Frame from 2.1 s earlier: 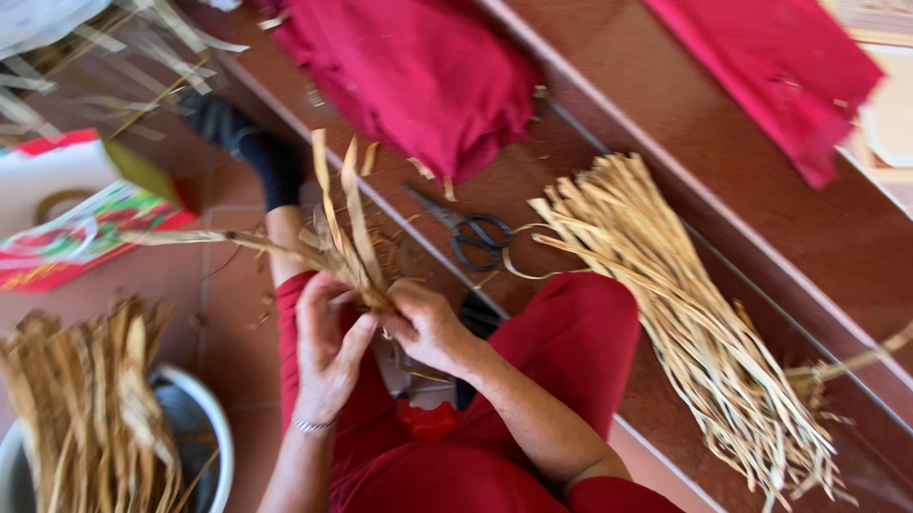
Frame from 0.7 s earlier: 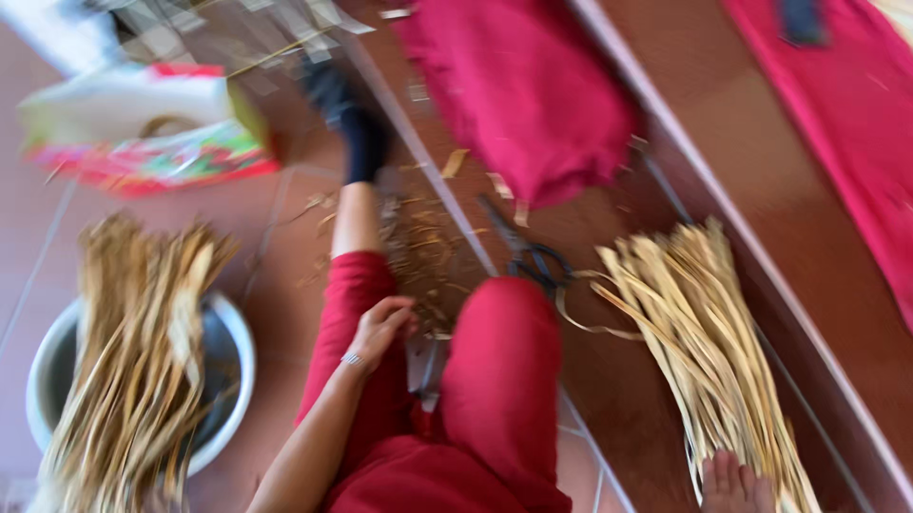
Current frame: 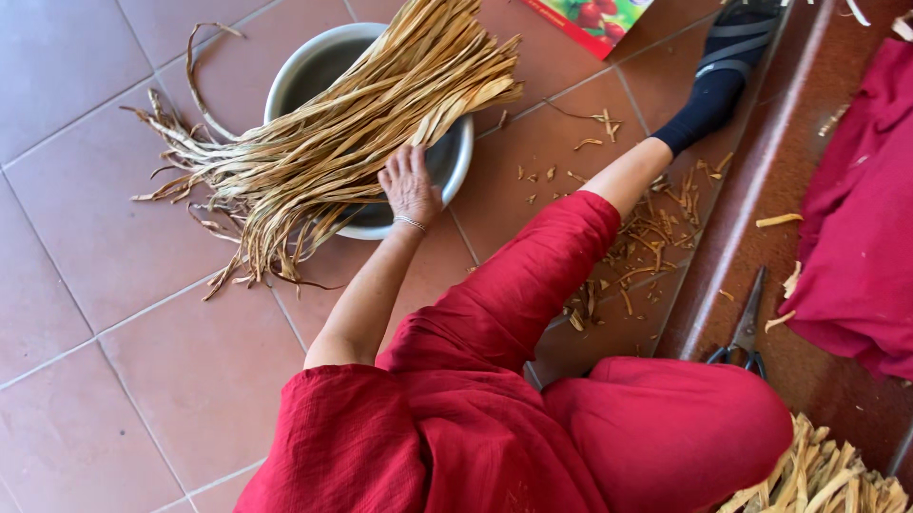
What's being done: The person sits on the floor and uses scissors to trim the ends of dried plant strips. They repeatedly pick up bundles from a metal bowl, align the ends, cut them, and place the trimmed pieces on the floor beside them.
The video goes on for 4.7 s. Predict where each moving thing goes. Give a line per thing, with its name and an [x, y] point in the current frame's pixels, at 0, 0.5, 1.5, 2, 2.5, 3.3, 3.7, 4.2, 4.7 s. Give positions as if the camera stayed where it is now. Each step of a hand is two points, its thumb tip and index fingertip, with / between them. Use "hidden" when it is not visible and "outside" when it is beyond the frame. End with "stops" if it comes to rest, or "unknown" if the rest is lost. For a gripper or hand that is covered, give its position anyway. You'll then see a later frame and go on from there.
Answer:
small bundle of dried plant strips: hidden [413, 156] [395, 164] [382, 132] [507, 305] [550, 362] [536, 371] [535, 380] [539, 385]
left hand: [441, 180]/[424, 125] [419, 186]/[420, 171] [392, 178]/[391, 178] [411, 145]/[399, 138] [467, 334]/[462, 318] [624, 316]/[638, 307] [621, 343]/[630, 329] [617, 364]/[624, 350] [611, 373]/[623, 352]
right hand: [819, 416]/[819, 409] [825, 398]/[823, 395] [818, 399]/[804, 385] [537, 306]/[504, 290] [579, 268]/[562, 238] [554, 355]/[530, 350] [581, 359]/[571, 327] [634, 375]/[617, 345] [649, 380]/[637, 349]

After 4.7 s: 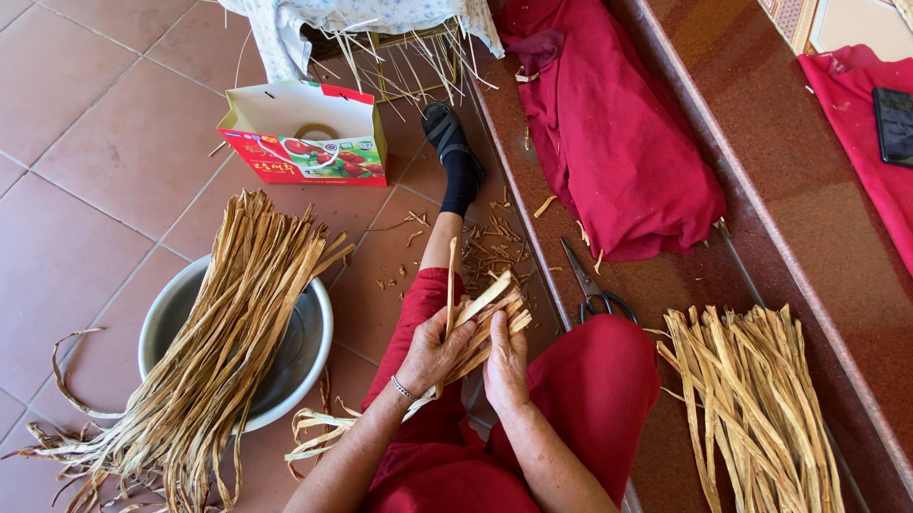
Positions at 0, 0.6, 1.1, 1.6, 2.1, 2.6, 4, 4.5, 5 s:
small bundle of dried plant strips: [442, 373] [439, 374] [437, 385] [440, 385] [435, 381] [441, 378] [428, 381] [424, 386] [421, 386]
left hand: [473, 325]/[475, 309] [474, 329]/[474, 317] [464, 326]/[472, 314] [473, 313]/[479, 292] [466, 330]/[469, 305] [461, 312]/[462, 301] [438, 344]/[445, 325] [423, 344]/[426, 329] [456, 329]/[459, 318]
right hand: [504, 314]/[489, 304] [507, 312]/[480, 302] [498, 311]/[475, 308] [473, 318]/[468, 300] [484, 316]/[475, 307] [476, 319]/[470, 308] [487, 314]/[483, 305] [489, 317]/[481, 313] [485, 316]/[470, 312]

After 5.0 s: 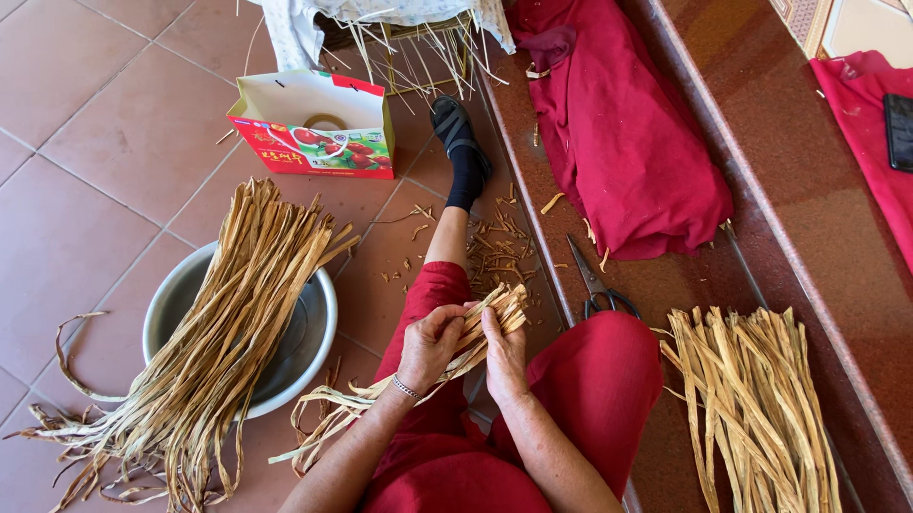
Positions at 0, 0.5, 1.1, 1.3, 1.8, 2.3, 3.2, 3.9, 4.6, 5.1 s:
small bundle of dried plant strips: [425, 375] [408, 378] [418, 369] [418, 372] [415, 363] [424, 351] [411, 343] [412, 360] stops
black-handled scissors: [595, 286] [595, 286] [595, 286] [595, 286] [595, 286] [592, 276] [533, 322] [512, 344] [512, 347] [519, 347]
left hand: [462, 319]/[465, 309] [479, 338]/[474, 302] [472, 324]/[484, 333] [470, 326]/[474, 332] [466, 310]/[462, 321] [463, 297]/[467, 302] [455, 278]/[456, 276] [483, 308]/[483, 310] [486, 312]/[486, 314] [476, 303]/[482, 299]
right hand: [491, 308]/[475, 303] [478, 310]/[477, 287] [514, 297]/[501, 289] [517, 298]/[505, 290] [531, 271]/[519, 265] [595, 301]/[619, 271] [532, 332]/[518, 314] [518, 356]/[500, 333] [519, 355]/[500, 348] [528, 369]/[506, 338]

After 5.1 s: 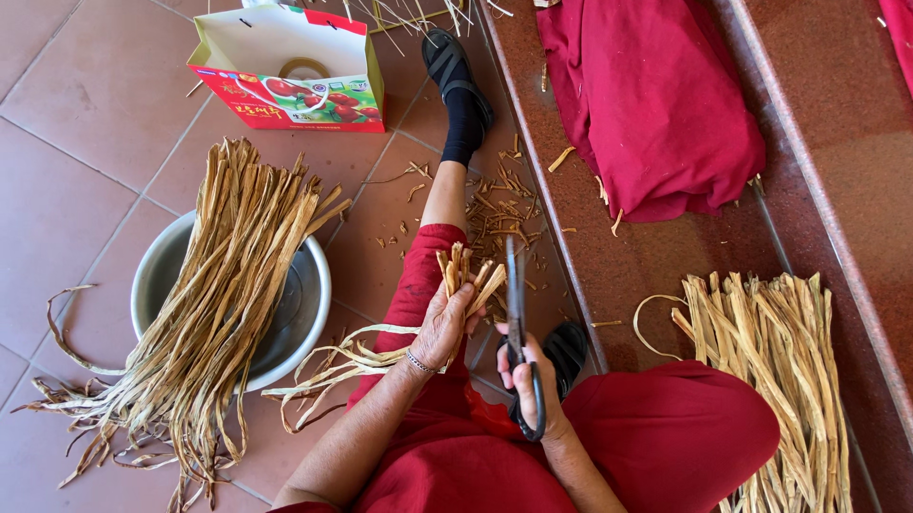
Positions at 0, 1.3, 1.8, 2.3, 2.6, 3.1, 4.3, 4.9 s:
black-handled scissors: [516, 335] [518, 330] [508, 329] [508, 329] [510, 330] [507, 326] [500, 352] [500, 347]
left hand: [470, 286]/[477, 280] [482, 300]/[487, 281] [475, 296]/[480, 291] [478, 299]/[484, 304] [480, 299]/[482, 296] [474, 295]/[473, 293] [456, 281]/[453, 277] [463, 287]/[459, 283]
right hand: [524, 364]/[502, 324] [527, 353]/[503, 326] [520, 353]/[503, 317] [518, 356]/[503, 316] [513, 352]/[503, 329] [522, 351]/[503, 317] [532, 373]/[481, 349] [520, 367]/[483, 346]

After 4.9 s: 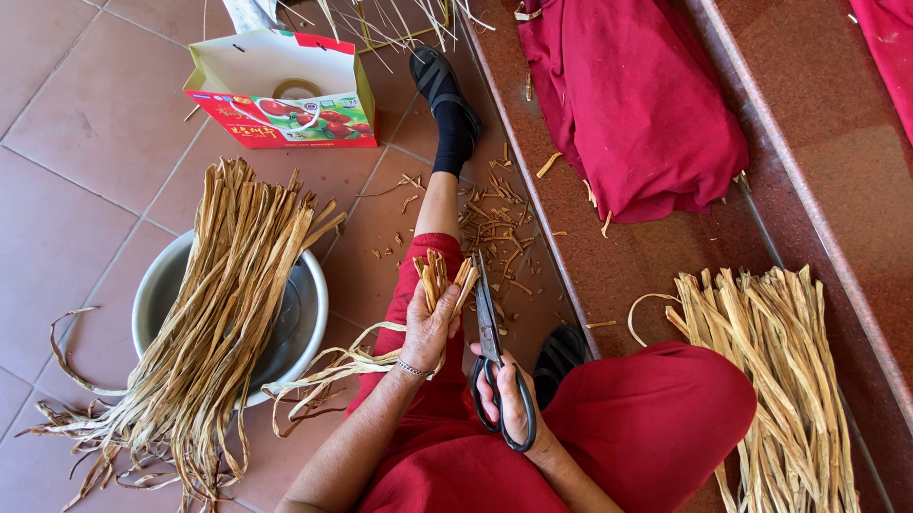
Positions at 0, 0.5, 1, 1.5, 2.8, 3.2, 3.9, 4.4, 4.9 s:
small bundle of dried plant strips: [394, 356] [395, 355] [398, 352] [403, 346] [426, 281] [414, 319] [426, 331] [437, 340] [439, 352]
black-handled scissors: [491, 346] [528, 313] [527, 291] [553, 281] [627, 311] [581, 308] [509, 334] [506, 339] [508, 345]
left hand: [454, 289]/[450, 286] [453, 295]/[465, 293] [484, 327]/[490, 302] [490, 348]/[483, 298] [298, 190]/[306, 183] [340, 207]/[346, 204] [416, 256]/[426, 263] [439, 279]/[441, 289] [458, 295]/[459, 303]
right hand: [511, 364]/[475, 347] [503, 333]/[511, 304] [487, 315]/[509, 284] [519, 300]/[530, 277] [592, 301]/[605, 291] [555, 297]/[565, 292] [500, 362]/[513, 318] [517, 369]/[501, 328] [503, 372]/[501, 337]

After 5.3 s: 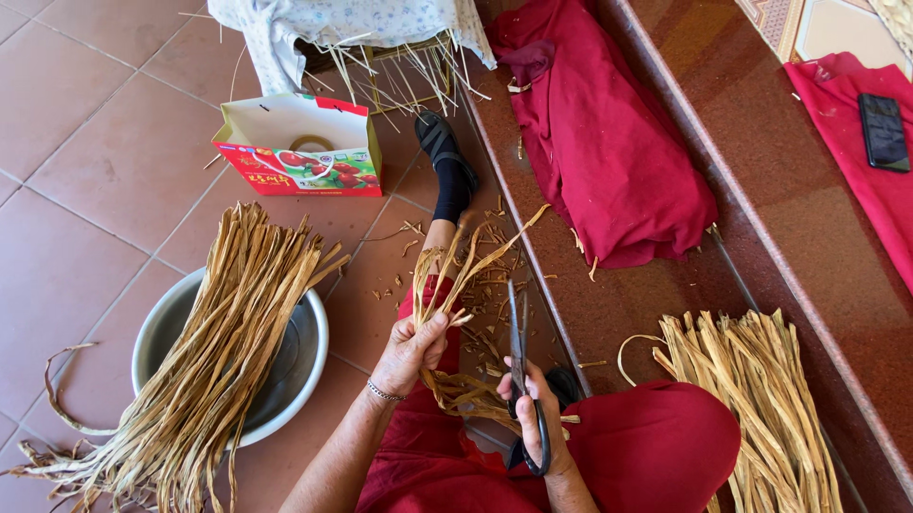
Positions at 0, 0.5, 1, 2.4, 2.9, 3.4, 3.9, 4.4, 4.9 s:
small bundle of dried plant strips: [435, 382] [428, 384] [425, 388] [428, 400] stops
black-handled scissors: [518, 370] [526, 368] [522, 369] [545, 372] [489, 374] [502, 356] [514, 357] [537, 353] [491, 379]
left hand: [440, 319]/[443, 338] [433, 345]/[430, 359] [419, 338]/[408, 358] [435, 373]/[431, 383] [430, 364]/[429, 376] [428, 381]/[430, 392] [426, 376]/[421, 387] [417, 373]/[419, 386] [418, 372]/[421, 386]
right hand: [529, 397]/[509, 360] [556, 392]/[514, 349] [548, 395]/[511, 358] [559, 385]/[527, 367] [531, 382]/[473, 378] [525, 363]/[484, 351] [538, 365]/[494, 348] [565, 359]/[517, 353] [523, 383]/[466, 383]

